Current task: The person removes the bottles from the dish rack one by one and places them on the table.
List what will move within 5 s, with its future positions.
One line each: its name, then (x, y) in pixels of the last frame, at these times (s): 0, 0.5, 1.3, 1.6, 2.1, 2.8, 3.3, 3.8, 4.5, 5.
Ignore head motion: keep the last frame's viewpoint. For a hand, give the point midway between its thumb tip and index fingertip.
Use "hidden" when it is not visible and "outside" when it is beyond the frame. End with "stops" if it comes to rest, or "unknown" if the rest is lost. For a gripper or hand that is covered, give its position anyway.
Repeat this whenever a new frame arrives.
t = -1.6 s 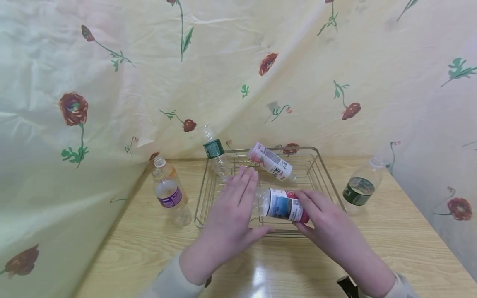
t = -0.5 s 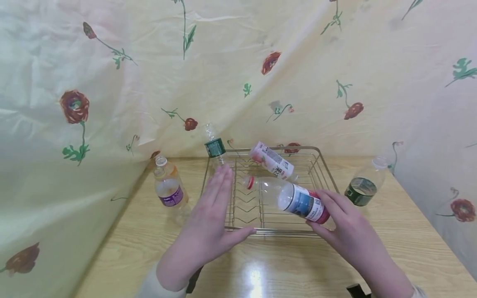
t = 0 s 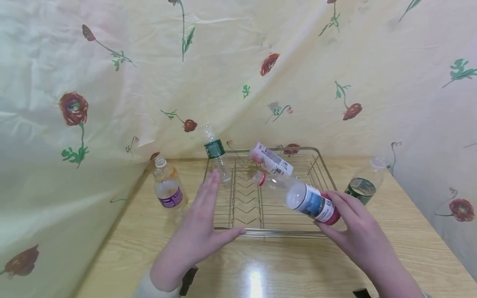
clear bottle with red, white and blue label: (297, 196) (303, 190) (316, 186) (324, 185) (352, 193) (373, 202) (375, 205) (373, 210) (372, 213) (369, 214)
left hand: (240, 202) (230, 203) (221, 207) unknown
right hand: (329, 209) (338, 211) (358, 213) (365, 215) (379, 223) (382, 226) (381, 226) (376, 227) (372, 227) (369, 228)

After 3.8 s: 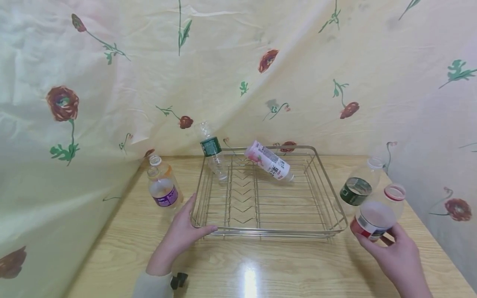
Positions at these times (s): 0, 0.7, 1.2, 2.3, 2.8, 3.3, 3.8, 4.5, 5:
clear bottle with red, white and blue label: (377, 216) (375, 218) (371, 218) (367, 219) (376, 211) stops
right hand: (372, 227) (368, 227) (365, 228) (370, 228) (391, 222) (400, 212) (401, 198) (383, 184) (347, 181)

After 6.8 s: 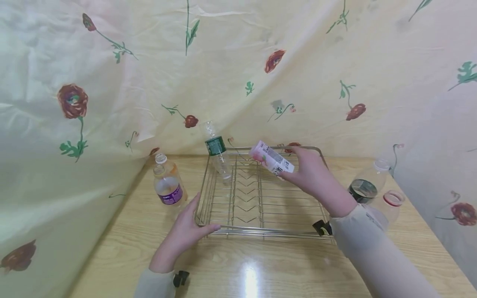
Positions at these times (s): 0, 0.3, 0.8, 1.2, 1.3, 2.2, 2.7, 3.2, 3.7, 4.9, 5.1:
bottle with pink and white label: (274, 161) (274, 161) (274, 160) (273, 160) (273, 160) (270, 158) (271, 158) (270, 154) (266, 153) (269, 173) (269, 176)
right hand: (290, 162) (289, 161) (289, 161) (288, 163) (287, 164) (284, 168) (286, 168) (285, 165) (281, 165) (285, 177) (286, 180)

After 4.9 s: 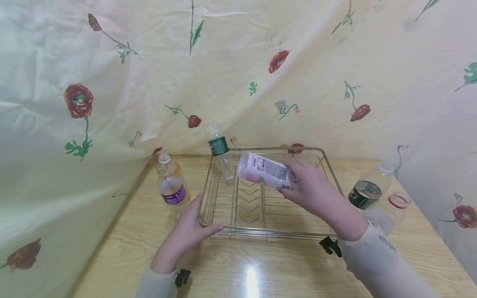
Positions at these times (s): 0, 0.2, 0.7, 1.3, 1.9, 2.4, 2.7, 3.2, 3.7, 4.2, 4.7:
bottle with pink and white label: (272, 174) (272, 177) (272, 182) (270, 191) (268, 198) (265, 203) (262, 204) (259, 208) (258, 211) (256, 206) (242, 201)
left hand: (220, 208) (220, 207) (222, 205) (230, 200) (243, 197) (253, 199) (260, 203) (260, 209) (257, 213) (245, 211) (234, 210)
right hand: (288, 178) (289, 181) (290, 186) (289, 194) (287, 200) (282, 203) (280, 204) (275, 207) (273, 211) (286, 201) (315, 199)

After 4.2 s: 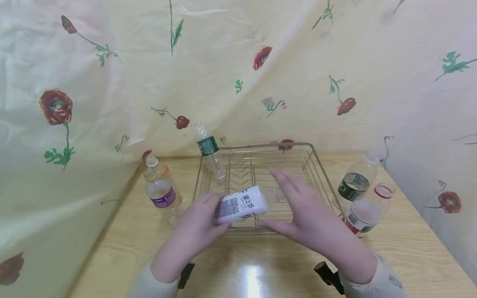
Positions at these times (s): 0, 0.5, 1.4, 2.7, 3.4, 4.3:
bottle with pink and white label: (244, 204) (230, 201) (185, 201) (171, 226) (173, 229) (174, 232)
left hand: (234, 210) (223, 210) (187, 214) (183, 231) (184, 232) (186, 236)
right hand: (272, 198) (302, 194) (329, 209) (334, 212) stops

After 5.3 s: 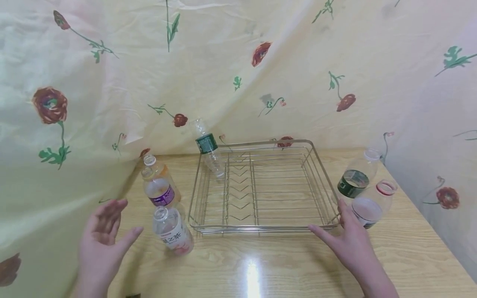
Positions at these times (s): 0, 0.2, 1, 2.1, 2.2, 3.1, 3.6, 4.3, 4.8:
left hand: (137, 214) (136, 205) (164, 168) (216, 149) (217, 146) (211, 136) (214, 140) stops

